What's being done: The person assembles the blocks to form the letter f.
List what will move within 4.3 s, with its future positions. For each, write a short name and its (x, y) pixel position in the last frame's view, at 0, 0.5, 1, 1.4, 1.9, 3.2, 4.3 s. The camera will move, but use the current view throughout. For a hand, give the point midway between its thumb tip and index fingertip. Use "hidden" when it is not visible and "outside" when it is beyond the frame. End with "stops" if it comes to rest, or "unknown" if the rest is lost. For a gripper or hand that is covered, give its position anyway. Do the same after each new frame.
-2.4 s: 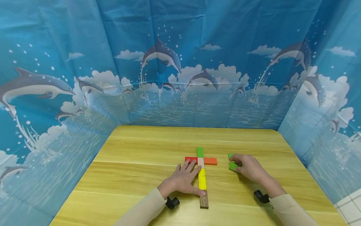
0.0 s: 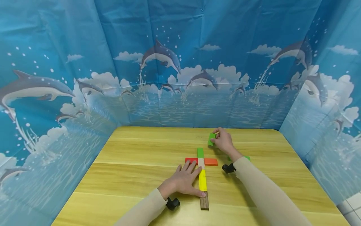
green rectangular block: (212, 139) (206, 140) (202, 142) stops
right hand: (217, 136) (211, 138) (208, 139) (208, 141) (209, 141) (230, 145) (237, 157)

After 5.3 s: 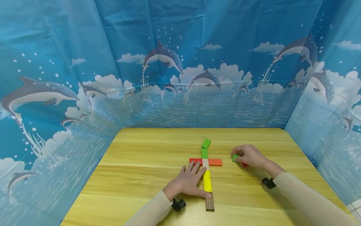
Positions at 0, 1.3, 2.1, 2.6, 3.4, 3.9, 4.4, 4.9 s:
small green square block: (236, 158) (230, 148) (219, 139) (215, 137) (212, 138) stops
right hand: (238, 158) (234, 146) (225, 138) (220, 136) (218, 136) (218, 136) (222, 135) (227, 134)

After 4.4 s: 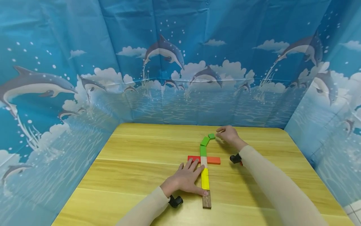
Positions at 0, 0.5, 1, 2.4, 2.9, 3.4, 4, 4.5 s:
magenta square block: (244, 162) (244, 162) (244, 162) (241, 160) (241, 160) (240, 161) (233, 150) (229, 145)
right hand: (222, 133) (227, 133) (237, 139) (246, 161) (244, 162) (243, 161) (237, 149) (234, 144)

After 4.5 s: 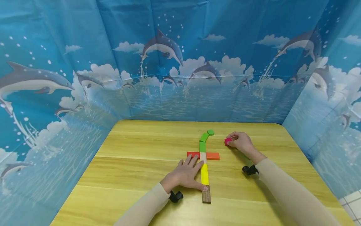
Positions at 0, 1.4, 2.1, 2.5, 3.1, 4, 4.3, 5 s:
magenta square block: (228, 141) (218, 132) stops
right hand: (233, 140) (224, 131) (223, 131) (228, 130) (238, 136) (250, 152) (251, 154) (251, 156)

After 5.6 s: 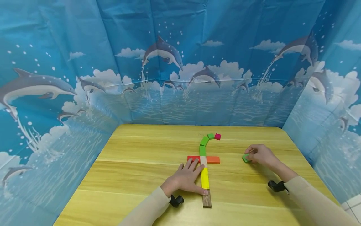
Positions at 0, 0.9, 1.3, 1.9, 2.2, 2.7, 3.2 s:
small green square block: (246, 158) (239, 150) (234, 146) (228, 142) (225, 140) (223, 139) (222, 139)
right hand: (250, 156) (244, 147) (239, 143) (234, 139) (231, 139) (229, 138) (229, 137)

